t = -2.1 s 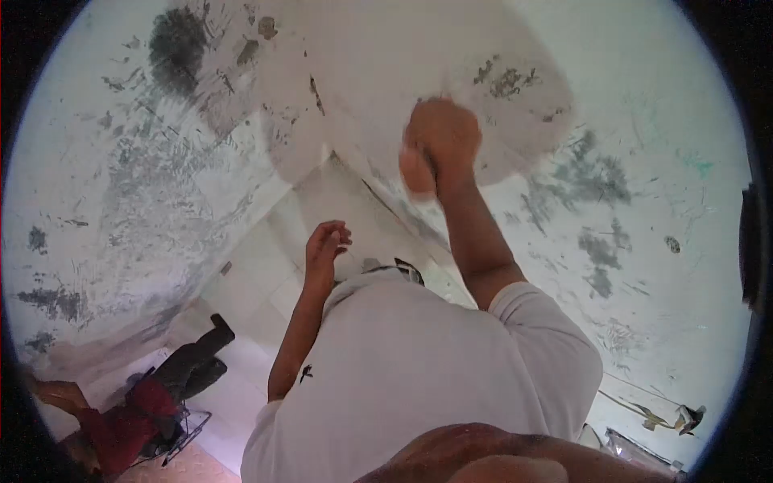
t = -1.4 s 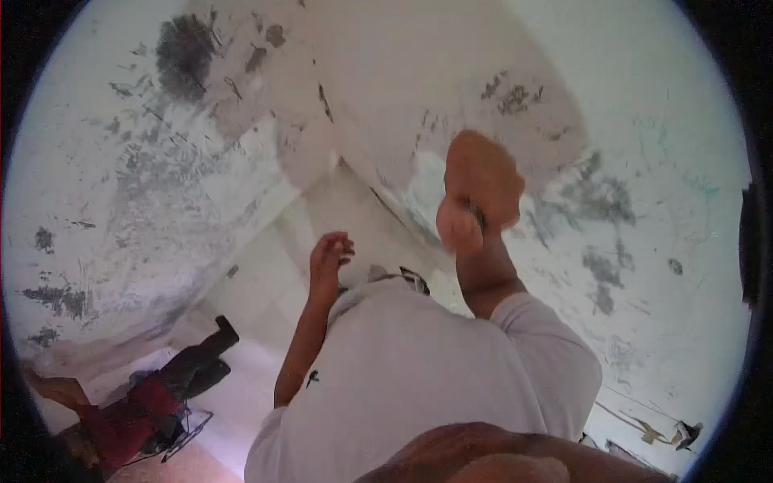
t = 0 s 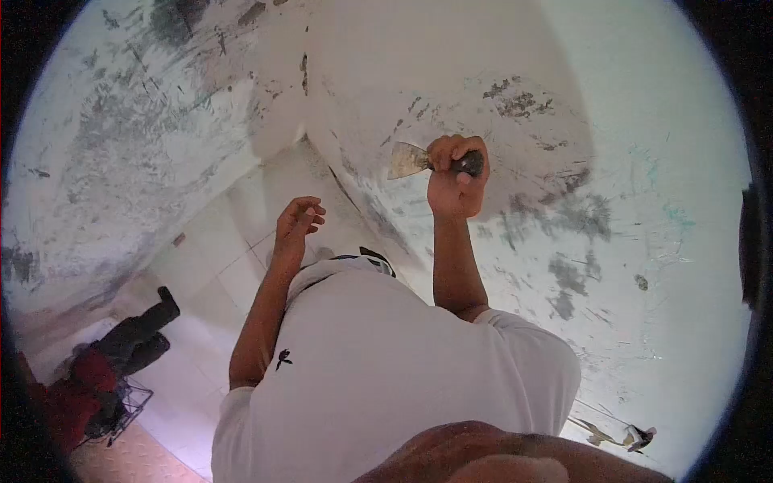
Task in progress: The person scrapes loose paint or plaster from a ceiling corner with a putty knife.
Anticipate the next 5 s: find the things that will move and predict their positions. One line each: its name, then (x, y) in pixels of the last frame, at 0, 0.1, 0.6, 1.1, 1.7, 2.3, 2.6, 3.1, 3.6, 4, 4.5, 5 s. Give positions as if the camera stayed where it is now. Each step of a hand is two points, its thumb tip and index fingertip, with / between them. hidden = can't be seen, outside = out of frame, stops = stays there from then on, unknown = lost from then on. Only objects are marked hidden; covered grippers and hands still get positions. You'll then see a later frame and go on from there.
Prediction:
putty knife with black handle: (430, 159) (435, 158) (430, 165) (466, 105) (438, 98) (446, 85) (428, 93) (400, 95) (402, 101) (460, 90) (426, 120) (460, 129)
left hand: (312, 208)/(319, 203) (320, 208)/(326, 202) (394, 200)/(394, 159) (330, 223)/(337, 202) (316, 213)/(321, 194) (307, 216)/(312, 199) (309, 223)/(313, 206) (305, 219)/(310, 203) (301, 221)/(306, 205) (299, 223)/(302, 207) (306, 231)/(309, 212) (302, 234)/(306, 217)
right hand: (466, 170)/(452, 157) (480, 164)/(472, 151) (481, 164)/(474, 155) (504, 96)/(519, 83) (428, 61)/(440, 45) (448, 51)/(462, 46) (435, 64)/(441, 66) (391, 71)/(400, 67) (410, 83)/(416, 83) (455, 70)/(460, 68) (423, 111)/(438, 129) (421, 87)/(441, 99)

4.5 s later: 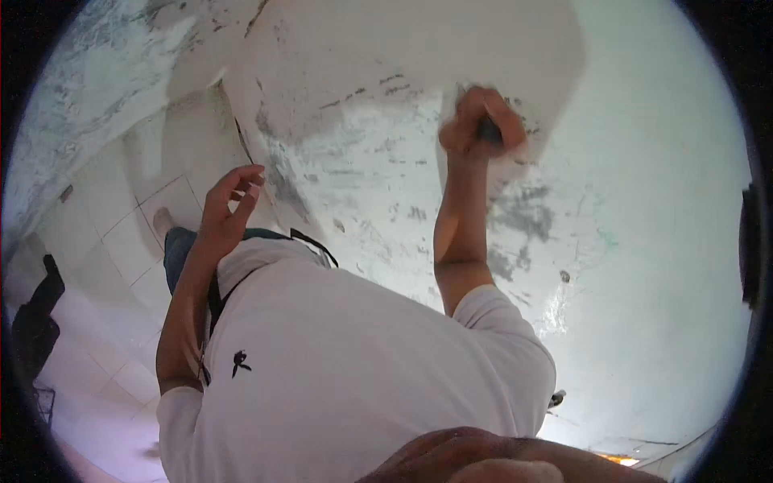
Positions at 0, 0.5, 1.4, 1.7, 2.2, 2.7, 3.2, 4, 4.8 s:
putty knife with black handle: (476, 115) (497, 134) (489, 117) (487, 126) (470, 105) (463, 97) (487, 112) (473, 104) (474, 118)
right hand: (482, 107)/(480, 126) (487, 87)/(480, 99) (486, 106)/(487, 108) (453, 90)/(462, 94) (472, 90)/(472, 91) (461, 86)/(470, 88) (479, 90)/(487, 93) (476, 95)/(479, 106) (464, 87)/(470, 90)

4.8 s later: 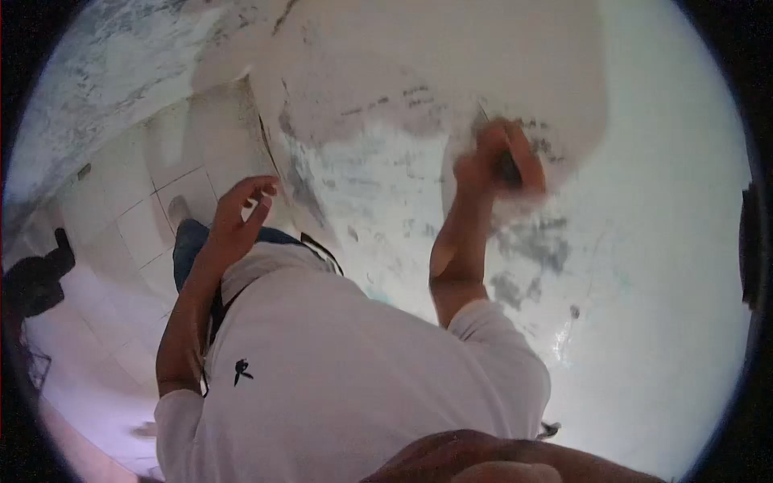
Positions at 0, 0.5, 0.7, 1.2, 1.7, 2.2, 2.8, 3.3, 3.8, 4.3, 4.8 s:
putty knife with black handle: (495, 145) (500, 143) (500, 162) (483, 135) (455, 164) (516, 195) (453, 173) (498, 155) (512, 152) (517, 159) (501, 170)
left hand: (264, 198)/(273, 180) (277, 192)/(285, 177) (278, 192)/(284, 176) (275, 190)/(283, 172) (280, 201)/(288, 184) (304, 216)/(313, 198) (276, 200)/(285, 190) (261, 200)/(272, 190) (250, 195)/(256, 184) (247, 193)/(258, 183) (259, 195)/(268, 184)
right hand: (487, 110)/(494, 113) (474, 140)/(472, 141) (457, 105)/(462, 102) (457, 123)/(465, 121) (429, 161)/(445, 149) (535, 242)/(506, 197) (423, 175)/(440, 170) (463, 208)/(472, 172) (513, 181)/(487, 156) (516, 206)/(491, 174) (486, 202)/(477, 170)

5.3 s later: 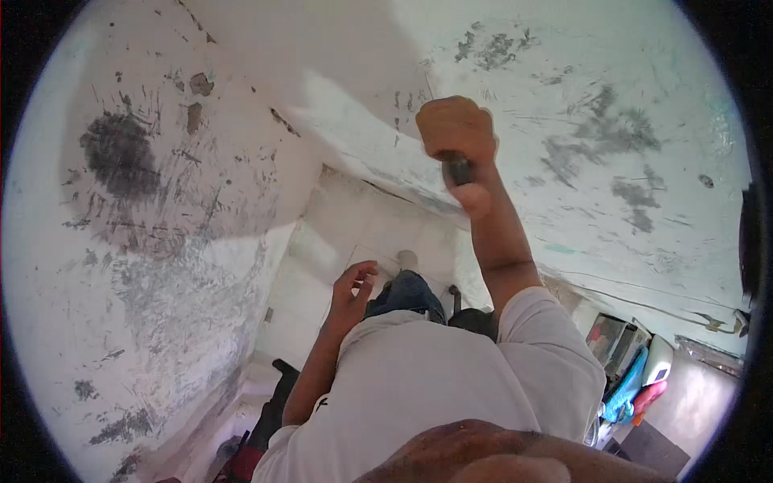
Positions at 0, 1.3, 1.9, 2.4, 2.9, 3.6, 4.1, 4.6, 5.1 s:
putty knife with black handle: (446, 133) (427, 155) (433, 135) (442, 165) (442, 145) (427, 260) (442, 248) (461, 234) (469, 257)
left hand: (371, 279)/(375, 264) (370, 278)/(372, 265) (369, 283)/(372, 270) (364, 285)/(366, 275) (364, 288)/(367, 276) (350, 287)/(350, 293) outside/(372, 471) (354, 448)/(393, 410) (415, 413)/(436, 387)
right hand: (425, 196)/(439, 175) (410, 208)/(424, 166) (428, 195)/(439, 162) (446, 240)/(435, 185) (446, 211)/(441, 168) (419, 262)/(427, 253) (449, 246)/(459, 254) (440, 227)/(446, 232) (459, 256)/(467, 264)

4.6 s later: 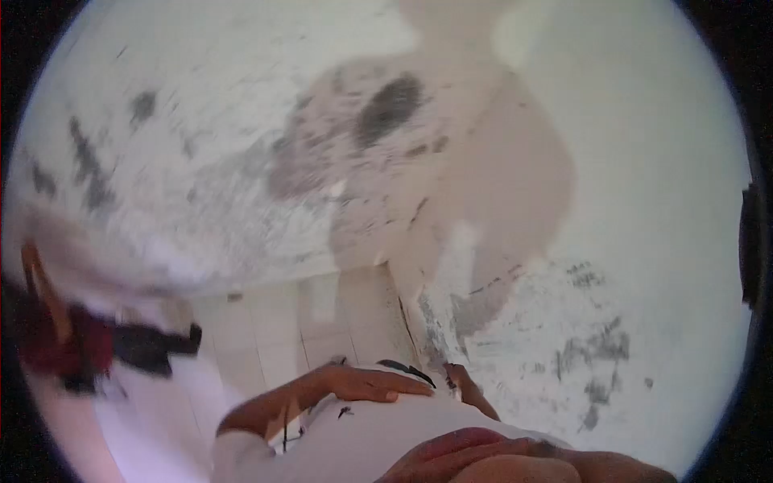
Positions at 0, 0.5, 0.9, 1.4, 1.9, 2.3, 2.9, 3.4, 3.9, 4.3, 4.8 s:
putty knife with black handle: (451, 379) (446, 395) (424, 454) (489, 428) (625, 442) (619, 422) (584, 405) (561, 394) (608, 424) (618, 411) (619, 414)
left hand: (382, 416)/(427, 409) (445, 418)/(453, 416) (390, 389)/(391, 387) (413, 426)/(409, 425) (436, 443)/(429, 436) (570, 437)/(571, 433) (570, 414)/(570, 414) (538, 415)/(541, 406) (590, 430)/(587, 433) (599, 418)/(602, 420) (606, 422)/(604, 424)
right hand: (443, 364)/(442, 371) (443, 389)/(439, 400) (424, 448)/(419, 455) (483, 429)/(482, 431) (606, 481)/(604, 472) (597, 445)/(600, 441) (553, 427)/(561, 421) (541, 402)/(542, 395) (621, 420)/(626, 418) (625, 404)/(629, 408) (629, 405)/(632, 410)

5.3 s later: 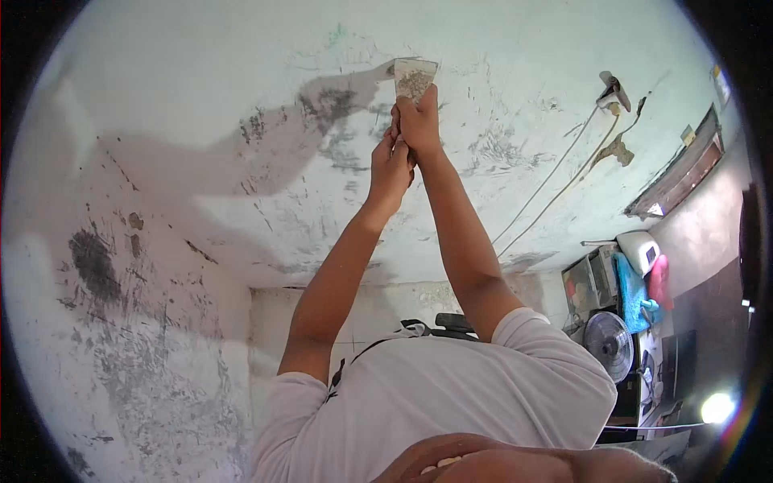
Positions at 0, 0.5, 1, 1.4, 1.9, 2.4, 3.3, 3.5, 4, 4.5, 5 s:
putty knife with black handle: (408, 111) (405, 109) (407, 108) (348, 178) (256, 416) (331, 332) (340, 221) (346, 207) (361, 186) (351, 187) (328, 197)
left hand: (403, 133)/(415, 130) (395, 132)/(407, 133) (404, 133)/(412, 134) (351, 196)/(363, 199) (260, 423)/(269, 428) (332, 344)/(341, 347) (351, 363)/(351, 359) (326, 333)/(332, 328) (334, 267)/(334, 259) (370, 279)/(382, 269) (357, 274)/(362, 267)
right hand: (402, 99)/(412, 91) (397, 97)/(407, 93) (400, 98)/(408, 93) (398, 163)/(397, 155) (461, 378)/(459, 375) (332, 349)/(327, 350) (361, 233)/(358, 220) (362, 198)/(363, 192) (346, 166)/(354, 178) (346, 174)/(358, 183) (347, 171)/(346, 180)

